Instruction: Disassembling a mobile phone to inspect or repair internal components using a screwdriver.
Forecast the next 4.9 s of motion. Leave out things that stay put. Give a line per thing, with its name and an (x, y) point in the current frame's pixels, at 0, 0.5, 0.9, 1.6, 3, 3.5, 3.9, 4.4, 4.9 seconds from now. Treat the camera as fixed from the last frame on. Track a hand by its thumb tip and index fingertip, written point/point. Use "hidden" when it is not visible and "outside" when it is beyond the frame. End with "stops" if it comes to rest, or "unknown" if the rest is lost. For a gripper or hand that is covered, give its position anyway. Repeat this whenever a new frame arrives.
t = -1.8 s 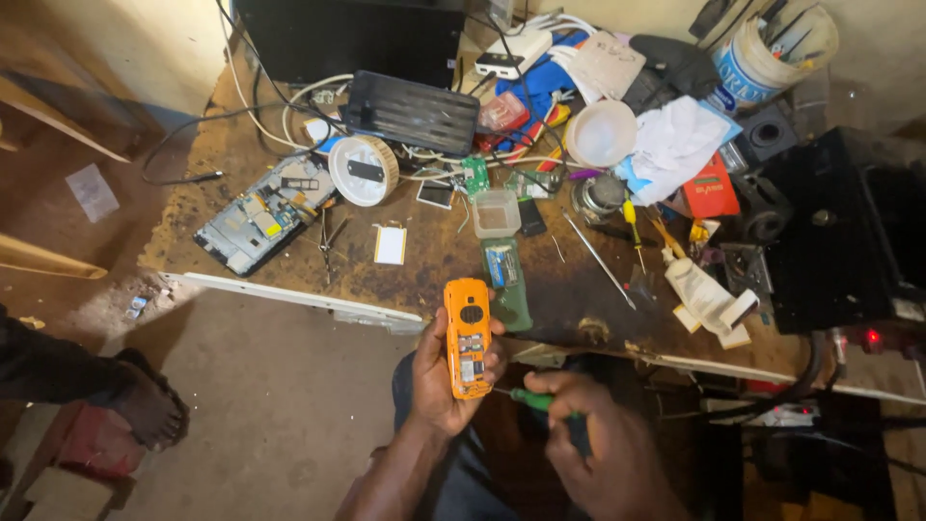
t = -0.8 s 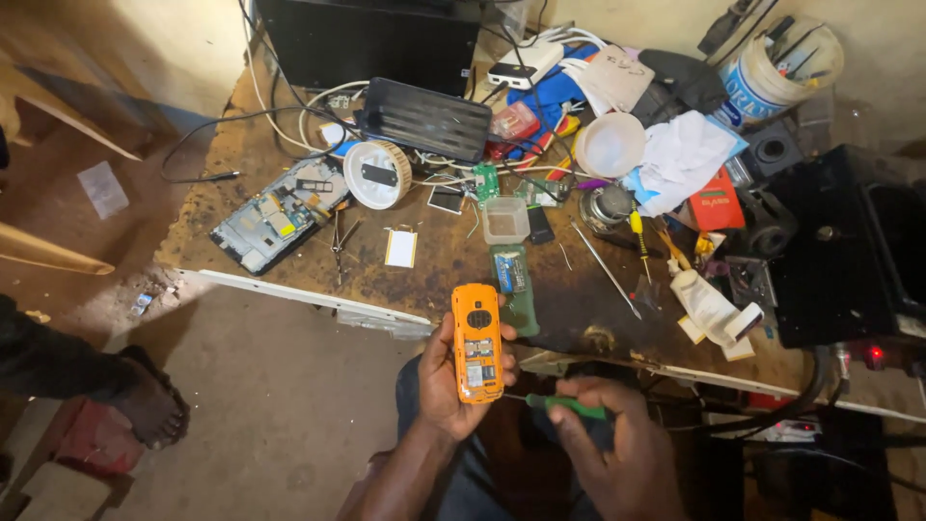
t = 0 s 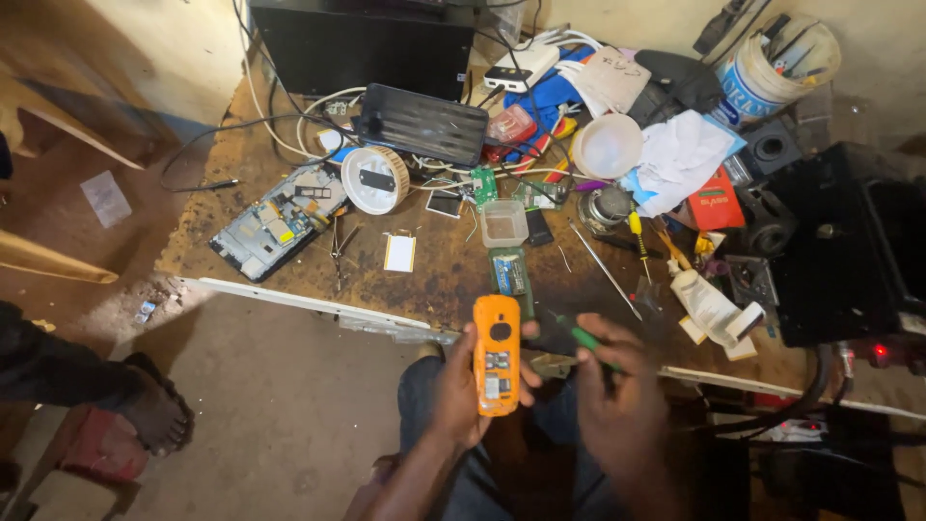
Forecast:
orange mobile phone: (496, 355) (505, 355) (504, 359) (470, 342) (548, 439) (516, 371) (516, 373) (541, 406) (528, 427)
green screwdriver: (582, 337) (576, 352) (562, 351) (569, 274) (529, 274) stops
long metal pry tool: (606, 272) (606, 272) (606, 272) (606, 272) (606, 272) (600, 270) (637, 297) (606, 369) (561, 470)
green phone back cover with battery: (511, 282) (511, 282) (511, 282) (511, 282) (447, 279) stops
left hand: (470, 324)/(523, 318) (476, 323)/(540, 318) (476, 324)/(544, 323) (436, 318)/(486, 303) (540, 401)/(578, 448) (488, 336)/(548, 338) (488, 338)/(538, 338) (521, 363)/(530, 396) (539, 400)/(545, 355)
right hand: (585, 352)/(596, 353) (583, 373)/(590, 367) (571, 373)/(570, 369) (576, 304)/(562, 286) (453, 303)/(455, 285) (621, 293)/(617, 266) (648, 340)/(647, 319) (539, 455)/(542, 438) (539, 487)/(547, 475)

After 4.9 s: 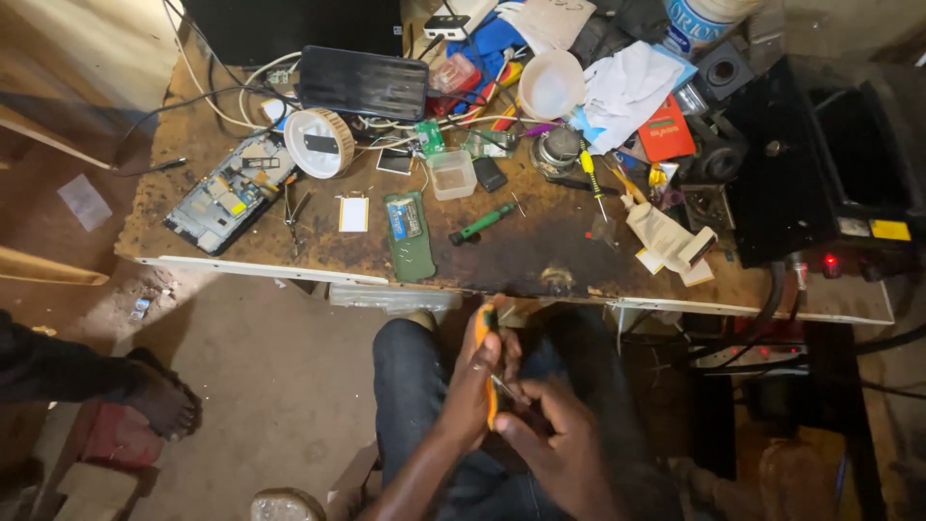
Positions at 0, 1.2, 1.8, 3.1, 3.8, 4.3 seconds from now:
orange mobile phone: (488, 365) (476, 388) (481, 408) (489, 418) stops
long metal pry tool: (514, 397) (574, 449) (602, 433) (581, 371) (592, 371) (593, 380)
green phone front cover with keypad: hidden (468, 395) (471, 411) (481, 417) stops
left hand: (491, 336)/(504, 298) (473, 356)/(486, 343) (498, 413)/(497, 384) (517, 420)/(498, 394) (518, 425)/(500, 402) (513, 424)/(508, 393)
right hand: (501, 418)/(512, 408) (534, 436)/(517, 410) (567, 422)/(543, 401) (574, 373)/(539, 387) (566, 373)/(538, 387) (574, 384)/(538, 390)

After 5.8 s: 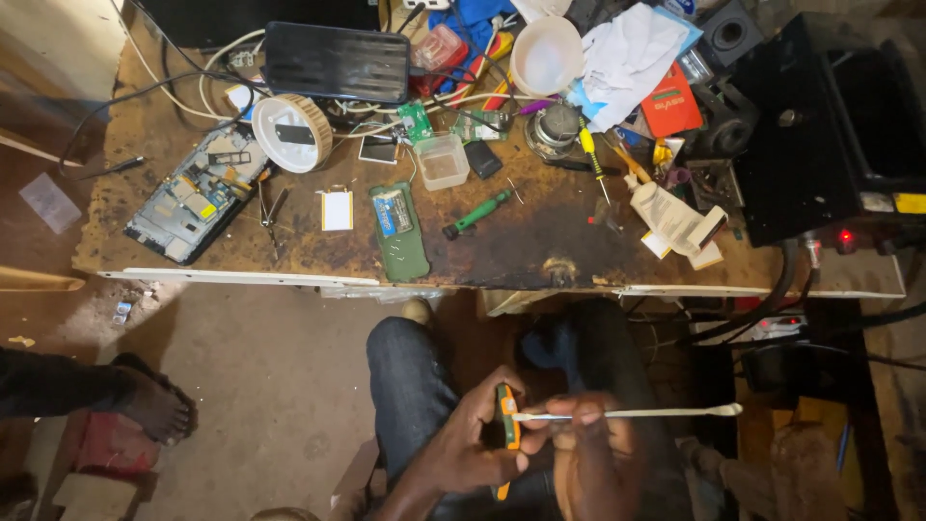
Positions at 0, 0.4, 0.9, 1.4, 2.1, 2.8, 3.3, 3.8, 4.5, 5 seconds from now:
orange mobile phone: (506, 434) (512, 419) (522, 418) (507, 414) (504, 409) (467, 389) (481, 398) (485, 397) (475, 390) (477, 392)
long metal pry tool: (627, 414) (630, 458) (645, 449) (659, 440) (628, 438) (551, 460) (579, 400) (598, 383) (572, 420) (556, 372)
green phone front cover with keypad: (502, 430) (506, 419) (516, 421) (500, 414) (497, 414) (469, 397) (478, 405) (481, 403) (472, 399) (472, 400)
left hand: (535, 456)/(521, 416) (538, 443)/(529, 400) (539, 447)/(537, 405) (533, 411)/(516, 378) (500, 370)/(500, 359) (488, 352)/(464, 360) (487, 358)/(471, 360) (496, 365)/(478, 354) (472, 347)/(453, 348) (470, 349)/(451, 345)
right hand: (589, 411)/(563, 409) (571, 431)/(540, 427) (552, 452)/(542, 433) (602, 428)/(568, 407) (565, 420)/(542, 398) (507, 423)/(497, 399) (539, 391)/(516, 387) (562, 376)/(530, 380) (529, 409)/(514, 414) (535, 373)/(514, 404)

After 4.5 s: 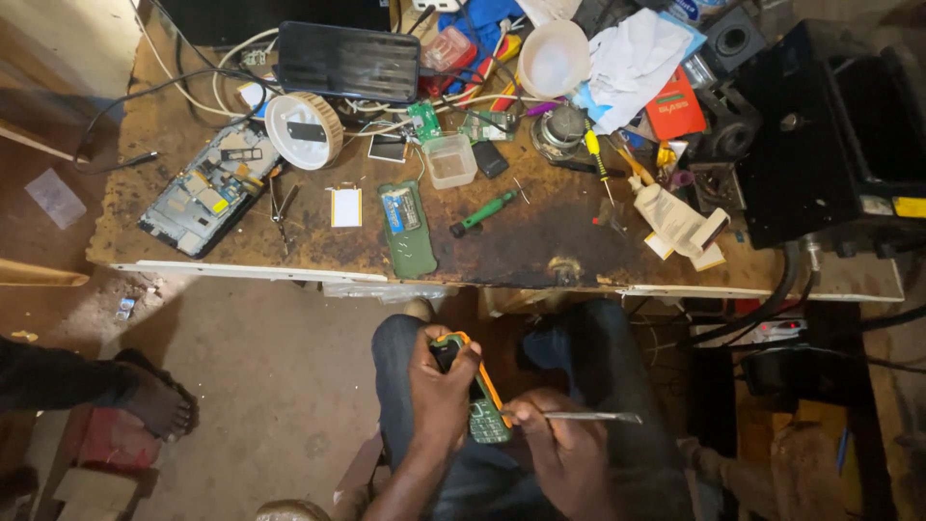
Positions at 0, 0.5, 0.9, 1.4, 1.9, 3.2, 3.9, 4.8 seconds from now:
orange mobile phone: (476, 386) (478, 388) (495, 394) (501, 397) (520, 408) (526, 407) (529, 446) (525, 446)
long metal pry tool: (572, 415) (557, 368) (638, 392) (606, 424) (578, 347) (582, 382) (582, 333) (601, 324)
green phone front cover with keypad: (473, 395) (474, 395) (492, 404) (500, 405) (519, 415) (526, 410) (532, 447) (529, 448)
left hand: (474, 344)/(455, 345) (472, 346)/(453, 341) (521, 406)/(487, 372) (536, 413)/(498, 379) (534, 417)/(514, 388) (542, 428)/(537, 360) (519, 385)/(555, 380) (546, 386)/(557, 410)
right hand: (530, 404)/(514, 409) (536, 369)/(515, 400) (582, 389)/(548, 388) (543, 412)/(522, 396) (559, 350)/(535, 378) (547, 385)/(526, 384) (569, 336)/(548, 358) (589, 344)/(570, 368)

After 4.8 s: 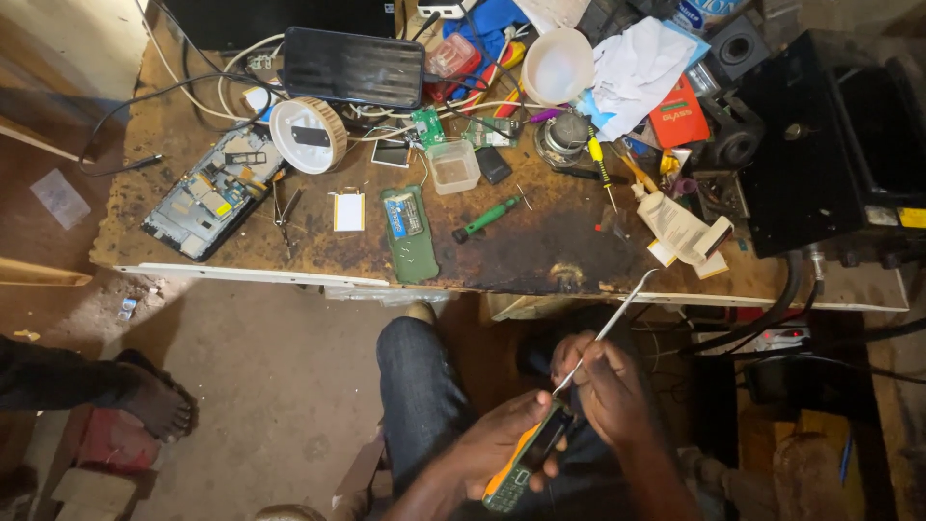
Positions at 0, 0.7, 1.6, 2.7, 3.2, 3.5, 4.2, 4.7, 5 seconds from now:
orange mobile phone: (525, 453) (528, 464) (526, 471) (518, 476) (521, 473) (508, 437) (439, 354) (448, 357) (448, 362)
long metal pry tool: (603, 331) (590, 366) (597, 372) (579, 380) (581, 378) (624, 318) (549, 198) stops
green phone front cover with keypad: (530, 456) (532, 468) (532, 475) (523, 478) (526, 475) (514, 439) (440, 351) (459, 358) (467, 344)
left hand: (547, 393)/(558, 417) (557, 404)/(573, 436) (580, 415)/(578, 438) (568, 406)/(571, 432) (565, 406)/(574, 421) (515, 364)/(553, 385) (387, 332)/(421, 294) (403, 343)/(437, 299) (391, 341)/(433, 299)
right hand: (591, 351)/(571, 375) (567, 401)/(556, 415) (578, 408)/(558, 419) (561, 409)/(545, 429) (563, 413)/(539, 430) (607, 331)/(586, 344) (484, 370)/(479, 329) (466, 400)/(476, 357) (490, 380)/(481, 353)

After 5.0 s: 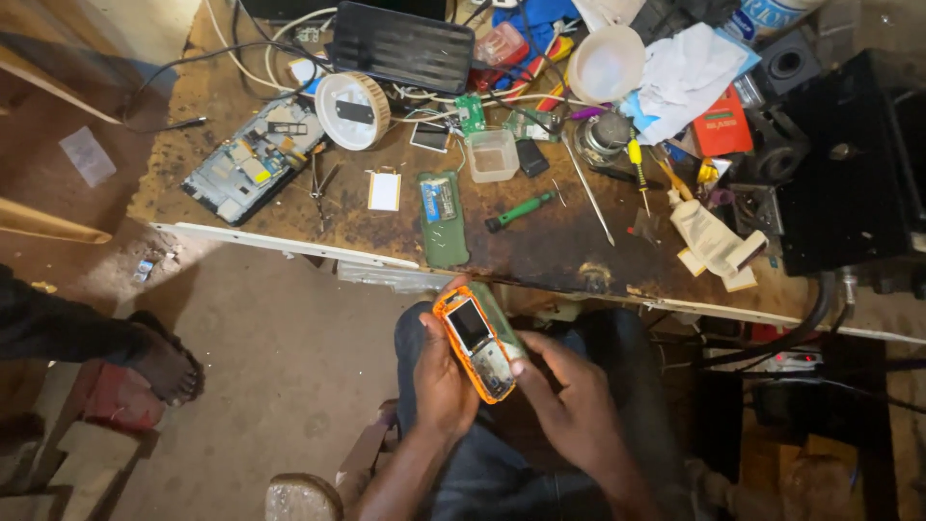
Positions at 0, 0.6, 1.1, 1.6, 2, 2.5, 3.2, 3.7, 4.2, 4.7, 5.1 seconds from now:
orange mobile phone: (475, 344) (475, 351) (464, 345) (466, 347) (462, 343) (468, 343) (494, 361) (493, 362) (495, 361) (490, 349) (487, 344)
green phone front cover with keypad: (501, 327) (542, 279) (504, 261) (493, 233) (481, 224) (458, 213) stops
left hand: (422, 318)/(464, 282) (410, 315)/(470, 283) (402, 310)/(467, 287) (404, 309)/(470, 287) (399, 307)/(466, 286) (424, 310)/(475, 282) (468, 320)/(512, 317) (466, 320)/(516, 306) (466, 319)/(520, 305) (456, 311)/(516, 312) (449, 307)/(505, 296)
right hand: (518, 365)/(509, 339) (558, 309)/(552, 284) (525, 281)/(517, 267) (503, 267)/(507, 237) (493, 261)/(501, 226) (503, 271)/(497, 247) (528, 340)/(514, 317) (521, 404)/(526, 395) (514, 416)/(518, 403) (535, 377)/(536, 355) (605, 220)/(617, 194)

